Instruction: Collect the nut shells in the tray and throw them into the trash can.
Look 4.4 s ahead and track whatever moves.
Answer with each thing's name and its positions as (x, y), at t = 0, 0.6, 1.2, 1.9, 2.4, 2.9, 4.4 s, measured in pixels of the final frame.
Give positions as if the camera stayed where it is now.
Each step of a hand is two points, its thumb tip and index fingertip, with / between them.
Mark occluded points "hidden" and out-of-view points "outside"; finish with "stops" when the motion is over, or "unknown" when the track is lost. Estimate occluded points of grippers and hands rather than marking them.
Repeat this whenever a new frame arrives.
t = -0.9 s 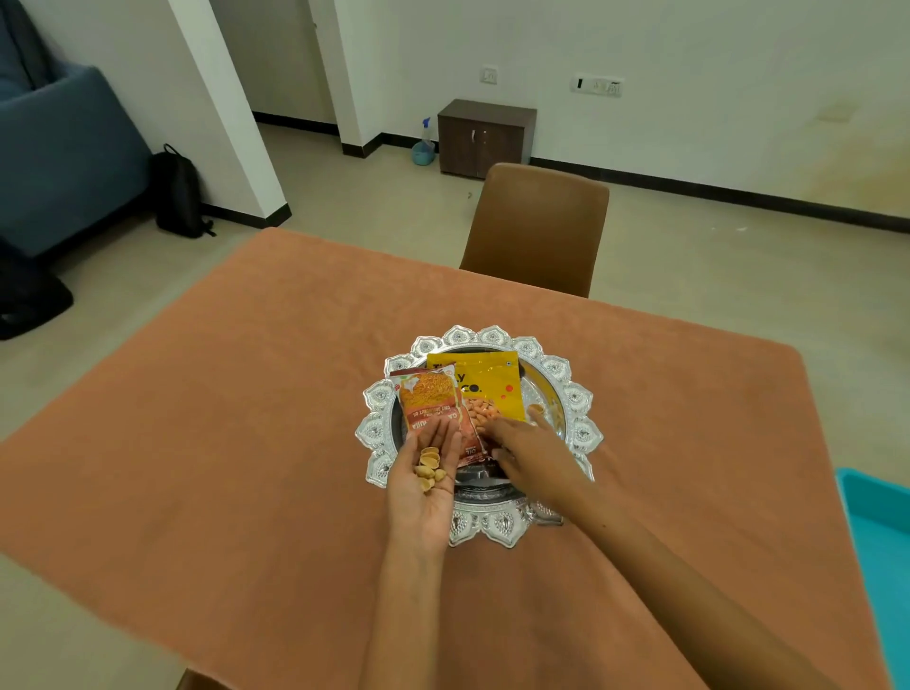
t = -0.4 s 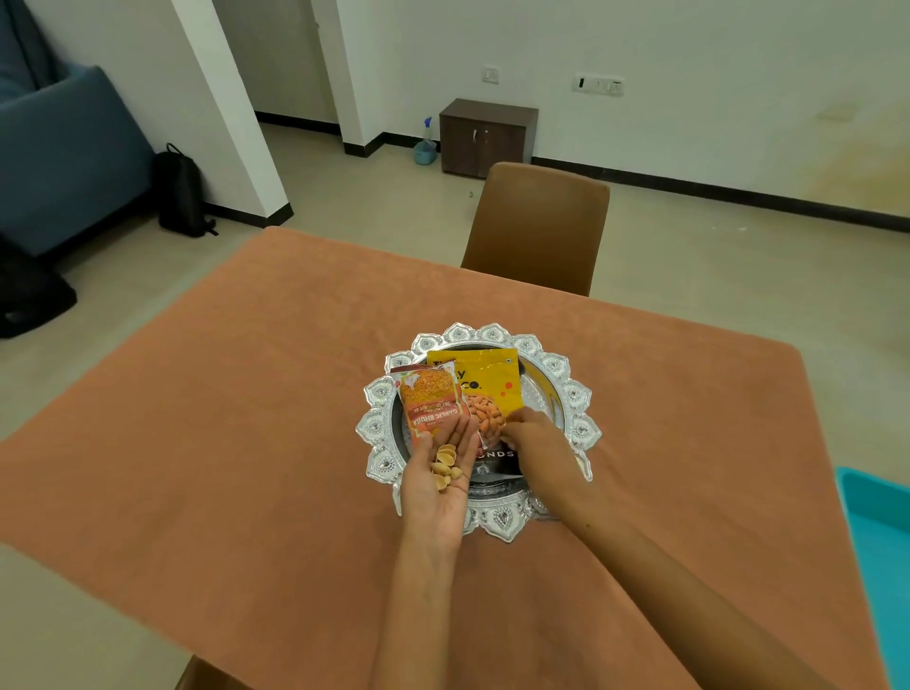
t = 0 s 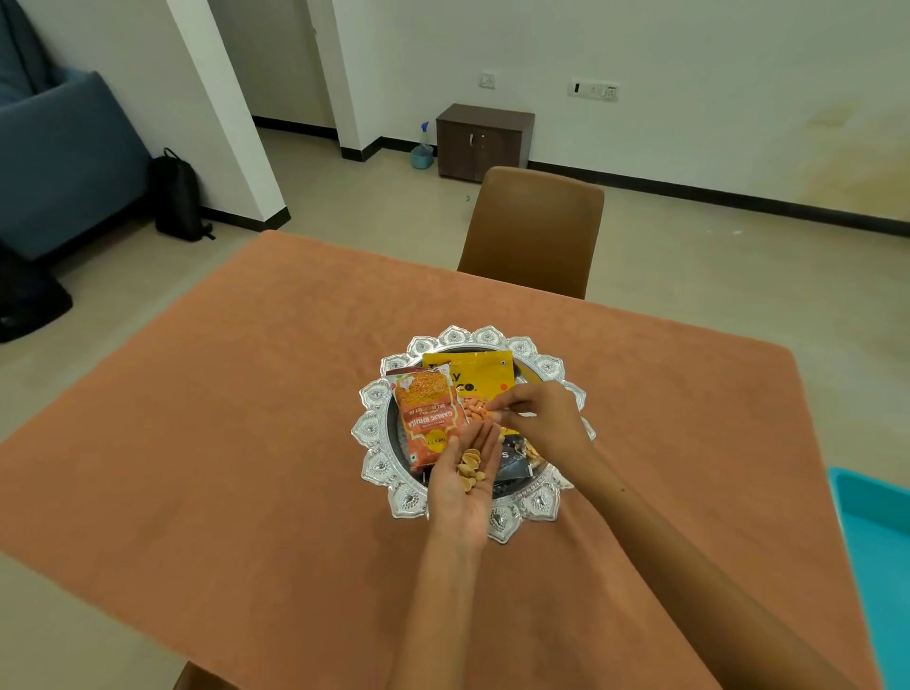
right hand: (492, 416)/(489, 408) (508, 409)/(504, 399) (497, 449)/(491, 442) (495, 434)/(478, 426) (529, 459)/(511, 432) (528, 441)/(520, 437) (494, 424)/(492, 423)

